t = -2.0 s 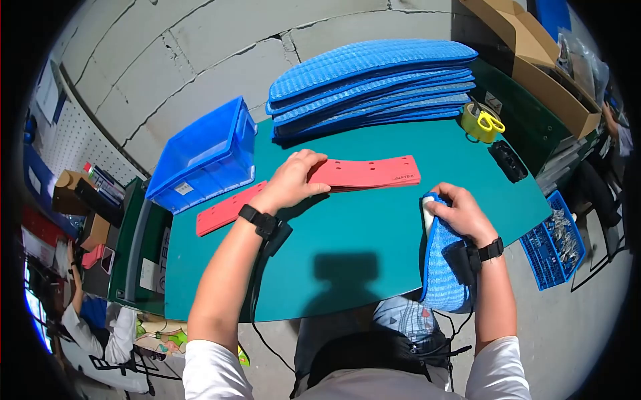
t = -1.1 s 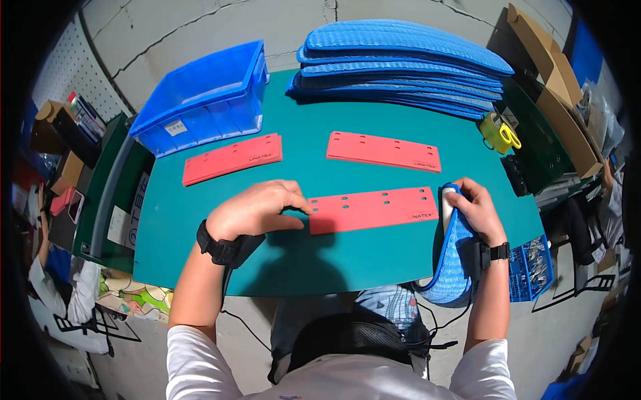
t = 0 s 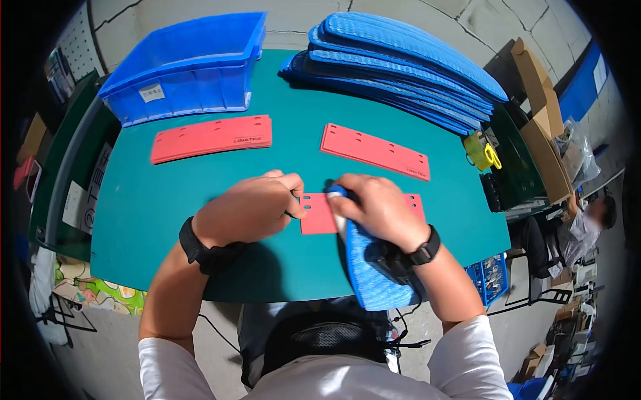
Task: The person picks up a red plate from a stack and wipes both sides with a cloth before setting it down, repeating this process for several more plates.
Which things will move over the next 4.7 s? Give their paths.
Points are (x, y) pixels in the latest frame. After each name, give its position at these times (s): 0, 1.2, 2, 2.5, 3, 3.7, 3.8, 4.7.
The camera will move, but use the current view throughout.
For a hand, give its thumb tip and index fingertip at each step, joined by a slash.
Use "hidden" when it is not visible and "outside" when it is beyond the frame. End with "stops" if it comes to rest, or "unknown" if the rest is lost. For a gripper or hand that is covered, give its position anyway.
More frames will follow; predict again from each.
blue mop cloth: (371, 256) (406, 250) (363, 272) (427, 251) (410, 252) (437, 260) (435, 261) (438, 254)
red plate with holes: (363, 213) (361, 213) (364, 212) (365, 212) (365, 210) (376, 208) (388, 183) (363, 227)
left hand: (276, 217)/(297, 220) (272, 215)/(298, 220) (275, 214)/(299, 220) (289, 224)/(304, 217) (292, 227)/(305, 217) (328, 211)/(337, 190) (340, 192)/(343, 180) (281, 241)/(297, 233)
right hand: (336, 197)/(339, 191) (388, 192)/(391, 186) (335, 220)/(335, 208) (422, 200)/(427, 191) (397, 193)/(399, 188) (446, 201)/(445, 199) (445, 201)/(444, 199) (440, 196)/(439, 193)

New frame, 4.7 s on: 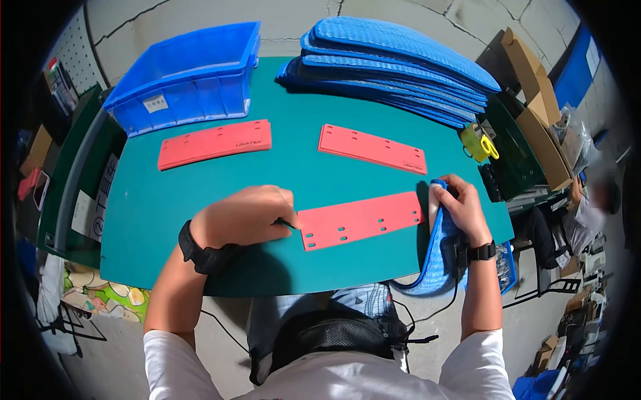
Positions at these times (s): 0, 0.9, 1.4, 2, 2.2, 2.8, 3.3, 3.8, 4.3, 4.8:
blue mop cloth: (439, 245) (424, 246) (356, 263) (395, 258) (355, 277) (438, 244) (431, 251) (437, 249) stops
red plate with holes: (362, 220) (359, 220) (362, 220) (357, 221) (371, 213) (365, 219) (363, 217) (367, 209) (323, 195) (228, 128)
left hand: (283, 236)/(298, 228) (283, 225)/(300, 229) (280, 226)/(290, 231) (284, 227)/(307, 226) (287, 229)/(309, 229) (292, 226)/(312, 227) (294, 239)/(314, 229) (323, 216)/(329, 207) (315, 220)/(324, 175) (213, 148)/(229, 103)
right hand: (437, 187)/(436, 185) (418, 195)/(422, 187) (328, 215)/(329, 204) (383, 209)/(388, 203) (323, 232)/(323, 218) (434, 196)/(438, 188) (420, 185)/(420, 177) (436, 184)/(435, 186) stops

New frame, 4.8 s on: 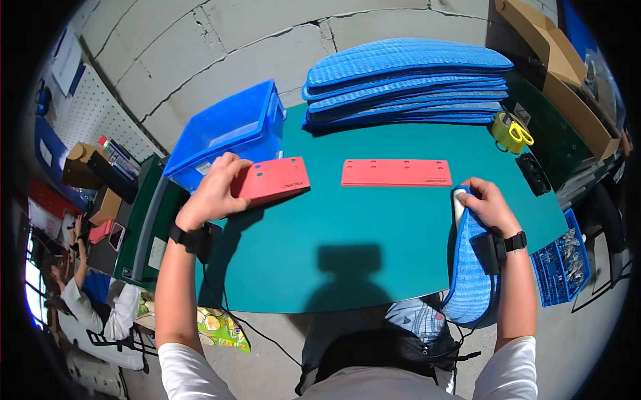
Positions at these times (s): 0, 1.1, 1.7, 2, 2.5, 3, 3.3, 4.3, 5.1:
blue mop cloth: (471, 258) (470, 259) (472, 259) (473, 256) (472, 261) (470, 262) (431, 247) (444, 260) (465, 262)
red plate with holes: (264, 180) (265, 189) (257, 191) stops
red plate with holes: (397, 172) (397, 172) (400, 171) (396, 219) (396, 240) (391, 240) stops
left hand: (245, 202)/(251, 166) (289, 198)/(292, 164) (365, 185)/(367, 151) (355, 239)/(363, 199) (331, 253)/(345, 228) (317, 261)/(329, 252) (315, 260)/(332, 258) (317, 252)/(331, 248) (317, 254)/(330, 249)
right hand: (460, 195)/(459, 193) (460, 196)/(460, 194) (461, 194)/(461, 192) (468, 187)/(466, 185) (461, 192)/(460, 190) (460, 190)/(459, 191) (419, 192)/(420, 182) (435, 210)/(441, 202) (459, 218)/(465, 211)

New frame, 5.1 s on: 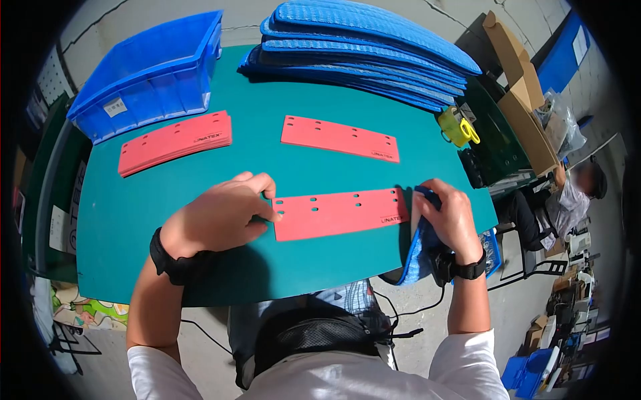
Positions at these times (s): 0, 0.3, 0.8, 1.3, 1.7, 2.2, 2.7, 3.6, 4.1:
blue mop cloth: (421, 242) (351, 263) (420, 241) (339, 261) (418, 234) (350, 254) (420, 241) stops
red plate with holes: (340, 213) (344, 213) (339, 213) (347, 212) (341, 211) (348, 210) (353, 209) (344, 211) (334, 213)
left hand: (255, 227)/(271, 221) (257, 227)/(272, 225) (257, 226)/(273, 223) (260, 226)/(273, 224) (257, 228)/(271, 223) (259, 227)/(277, 222) (286, 230)/(299, 199) (277, 239)/(282, 224) (248, 238)/(265, 228)
right hand: (418, 198)/(423, 191) (323, 214)/(328, 206) (417, 196)/(420, 188) (303, 208)/(307, 198) (414, 181)/(418, 174) (325, 203)/(326, 193) (418, 183)/(415, 182) stops

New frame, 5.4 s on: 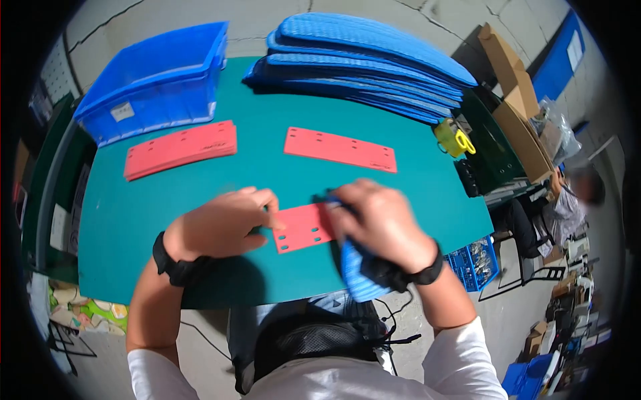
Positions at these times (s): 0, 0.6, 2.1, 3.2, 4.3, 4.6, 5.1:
blue mop cloth: (355, 260) (414, 242) (416, 250) stops
red plate with holes: (335, 222) (339, 218) (347, 218) (206, 129) (179, 146) stops
red plate with holes: (342, 149) (342, 149) (342, 149) (342, 149) (343, 150) (345, 159) (348, 216)
left hand: (260, 241)/(281, 231) (258, 239)/(280, 233) (310, 229)/(317, 199) (177, 153)/(196, 104) (298, 162)/(306, 124) (303, 173)/(306, 136) (301, 240)/(306, 195)
right hand: (338, 206)/(344, 204) (407, 191)/(409, 183) (417, 196)/(414, 191) (419, 197)/(415, 192) unknown

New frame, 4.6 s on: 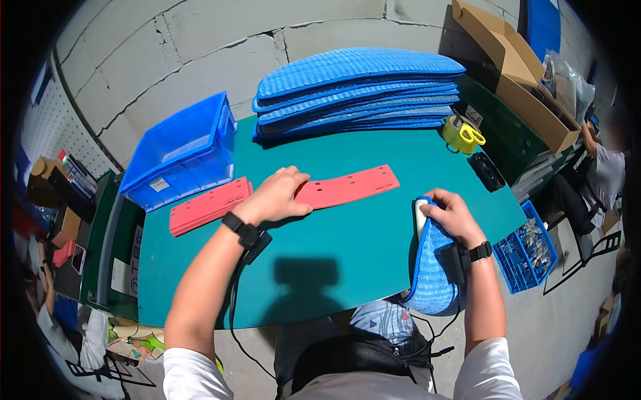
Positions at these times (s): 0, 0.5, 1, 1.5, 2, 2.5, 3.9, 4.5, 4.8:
blue mop cloth: (431, 260) (434, 261) (432, 262) (327, 278) (401, 266) (337, 281) (432, 261) (440, 262) (440, 261)
red plate with holes: (347, 189) (352, 241) (345, 243) (346, 243) (344, 242) (347, 242) (348, 240) (349, 239) (335, 238)
left hand: (307, 210)/(306, 178) (306, 267)/(308, 229) (273, 265)/(287, 262) (272, 261)/(289, 261) (269, 260)/(290, 262) (275, 259)/(288, 261) (280, 268)/(285, 263) (288, 263)/(291, 248) (274, 238)/(273, 237)
right hand: (424, 208)/(422, 204) (423, 208)/(421, 203) (423, 206)/(421, 204) (300, 238)/(304, 234) (384, 225)/(386, 213) (308, 235)/(315, 229) (417, 215)/(421, 206) (431, 213)/(432, 208) (430, 213)/(430, 210)

